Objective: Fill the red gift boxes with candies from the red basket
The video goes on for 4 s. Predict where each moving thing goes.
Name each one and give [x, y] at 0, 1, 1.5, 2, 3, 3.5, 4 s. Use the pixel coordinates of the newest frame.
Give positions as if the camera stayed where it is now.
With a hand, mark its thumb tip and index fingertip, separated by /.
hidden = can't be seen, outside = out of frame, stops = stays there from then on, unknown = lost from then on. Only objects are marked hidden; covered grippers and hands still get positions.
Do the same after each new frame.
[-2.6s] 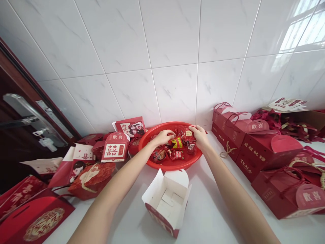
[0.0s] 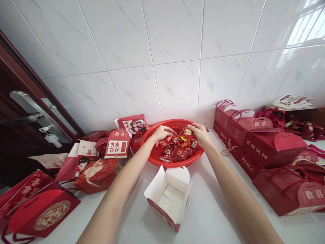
red-wrapped candy: hidden hidden hidden hidden hidden [182, 139] [175, 129]
left hand: [173, 135]/[174, 133] [176, 140]/[173, 139] [179, 138]/[170, 137] [181, 135]/[179, 139] [177, 149]/[180, 142] [187, 146]/[179, 144] [184, 136]/[183, 131]

